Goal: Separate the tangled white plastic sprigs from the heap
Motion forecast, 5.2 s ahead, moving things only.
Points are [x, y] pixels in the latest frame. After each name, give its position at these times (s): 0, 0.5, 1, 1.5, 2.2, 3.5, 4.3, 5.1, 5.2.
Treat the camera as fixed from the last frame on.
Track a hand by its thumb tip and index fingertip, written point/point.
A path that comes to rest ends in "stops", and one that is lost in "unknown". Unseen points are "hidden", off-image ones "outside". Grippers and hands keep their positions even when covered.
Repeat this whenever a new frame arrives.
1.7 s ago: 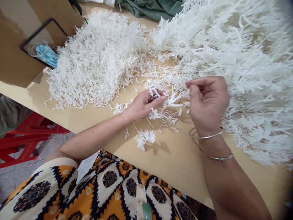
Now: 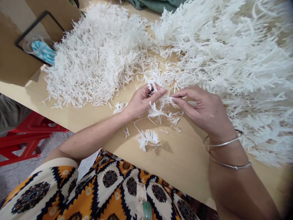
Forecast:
white plastic branched sprig: [159, 107] [159, 106] [158, 106] [155, 102] [157, 104] [164, 123] [161, 113] [162, 112] [162, 111]
left hand: [174, 89]/[160, 96] [173, 92]/[162, 97] [166, 84]/[159, 91] [159, 79]/[156, 87] [172, 87]/[164, 89] [176, 116]/[173, 114] [172, 106]/[166, 104] [175, 106]/[167, 104] [173, 104]/[166, 102]
right hand: [175, 100]/[171, 99] [180, 93]/[178, 92] [172, 99]/[170, 101] [173, 98]/[176, 100] [168, 95]/[170, 96] [186, 86]/[190, 87] [171, 98]/[171, 100] [187, 89]/[184, 84] [190, 86]/[184, 83]

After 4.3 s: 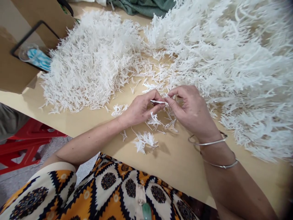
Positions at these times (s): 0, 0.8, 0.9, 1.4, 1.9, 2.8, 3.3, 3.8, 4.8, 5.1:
white plastic branched sprig: [157, 114] [157, 113] [157, 112] [158, 114] [162, 116] [160, 121] [157, 110] [156, 111] [156, 102] [163, 110]
left hand: [166, 107]/[161, 105] [168, 107]/[161, 105] [167, 105]/[160, 103] [167, 106]/[159, 105] [168, 109]/[163, 105] [170, 113]/[163, 109] [148, 78]/[159, 80] [138, 69]/[159, 79] [111, 59]/[153, 71] [110, 56]/[161, 86]
right hand: [165, 99]/[165, 101] [180, 89]/[177, 85] [182, 87]/[176, 84] [170, 95]/[167, 98] [178, 91]/[174, 92] [185, 90]/[180, 92] [186, 101]/[180, 94] [176, 148]/[181, 124] [176, 90]/[180, 87] [192, 87]/[201, 88]

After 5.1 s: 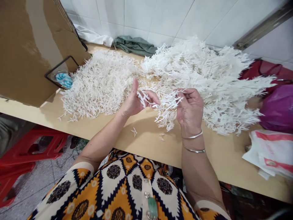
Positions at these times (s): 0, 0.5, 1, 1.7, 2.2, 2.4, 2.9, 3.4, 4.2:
white plastic branched sprig: [164, 107] [172, 101] [179, 93] [162, 96] [169, 97] [168, 100] [167, 102] [167, 115] [165, 106]
left hand: [134, 78]/[160, 93] [158, 106]/[158, 97] [175, 97]/[166, 97] [163, 83]/[162, 89] [170, 93]/[166, 95] [168, 97]/[165, 98] [163, 101]/[163, 100] [165, 111]/[165, 109] [161, 104]/[162, 103]
right hand: [177, 93]/[181, 93] [188, 89]/[193, 87] [193, 79]/[200, 77] [190, 78]/[193, 79] [174, 90]/[169, 87] [175, 90]/[173, 98] [179, 86]/[170, 92] [185, 86]/[177, 92] [170, 96]/[172, 96]

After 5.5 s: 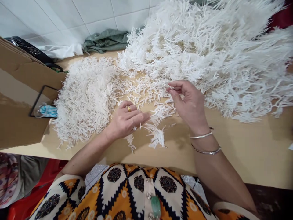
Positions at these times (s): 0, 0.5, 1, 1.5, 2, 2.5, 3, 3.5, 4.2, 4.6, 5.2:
white plastic branched sprig: [152, 124] [152, 117] [148, 118] [149, 110] [150, 106] [150, 107] [156, 113] [151, 109] [152, 112] [150, 110] [152, 111]
left hand: [146, 119]/[149, 117] [143, 115]/[149, 115] [141, 108]/[140, 107] [145, 107]/[146, 103] [149, 103]/[147, 103] [147, 103]/[146, 102] [155, 111]/[155, 112] [150, 103]/[149, 103] [150, 106]/[149, 107] [150, 104]/[148, 105] [153, 106]/[150, 111]
right hand: [172, 90]/[169, 87] [154, 105]/[156, 110] [169, 91]/[168, 88] [153, 104]/[154, 101] [155, 103]/[156, 90] [156, 101]/[158, 104] [175, 89]/[176, 94] [160, 94]/[157, 100] [190, 79]/[190, 93] [157, 97]/[157, 106] [160, 98]/[161, 104]

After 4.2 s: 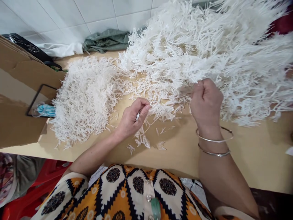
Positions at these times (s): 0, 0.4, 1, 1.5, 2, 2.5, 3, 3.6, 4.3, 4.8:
white plastic branched sprig: [153, 114] [151, 111] [153, 113] [150, 111] [150, 109] [149, 109] [150, 109] [142, 102] [148, 90] [159, 96]
left hand: [152, 107]/[150, 109] [151, 106]/[149, 106] [154, 108]/[151, 112] [148, 104]/[146, 109] [150, 106]/[149, 108] [145, 103]/[146, 108] [150, 107]/[150, 111] [137, 83]/[144, 91] [150, 68]/[155, 78] [168, 81]/[167, 90]
right hand: [193, 81]/[192, 96] [159, 99]/[159, 108] [162, 100]/[162, 105] [167, 95]/[162, 92] [155, 104]/[155, 109] [175, 91]/[172, 91] [155, 104]/[156, 108] [175, 90]/[172, 90] [167, 67]/[169, 74] [176, 61]/[175, 70]

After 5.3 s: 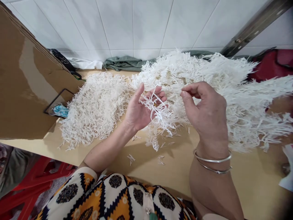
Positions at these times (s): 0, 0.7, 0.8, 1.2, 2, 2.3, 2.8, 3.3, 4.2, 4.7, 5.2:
white plastic branched sprig: [158, 115] [164, 102] [167, 99] [166, 113] [146, 106] [144, 106] [144, 104] [147, 102] [149, 107] [151, 108] [151, 101]
left hand: [142, 81]/[164, 92] [147, 86]/[169, 82] [165, 101]/[169, 83] [171, 119]/[175, 99] [144, 80]/[155, 83] [137, 79]/[153, 78] [158, 95]/[148, 98] unknown
right hand: [182, 92]/[181, 93] [168, 99]/[168, 99] [169, 97]/[170, 97] [179, 86]/[178, 88] [169, 99]/[167, 93] [166, 106]/[166, 97] [178, 95]/[180, 92] [172, 89]/[168, 89] [163, 100]/[161, 90] [177, 92]/[174, 93] [164, 101]/[159, 94]

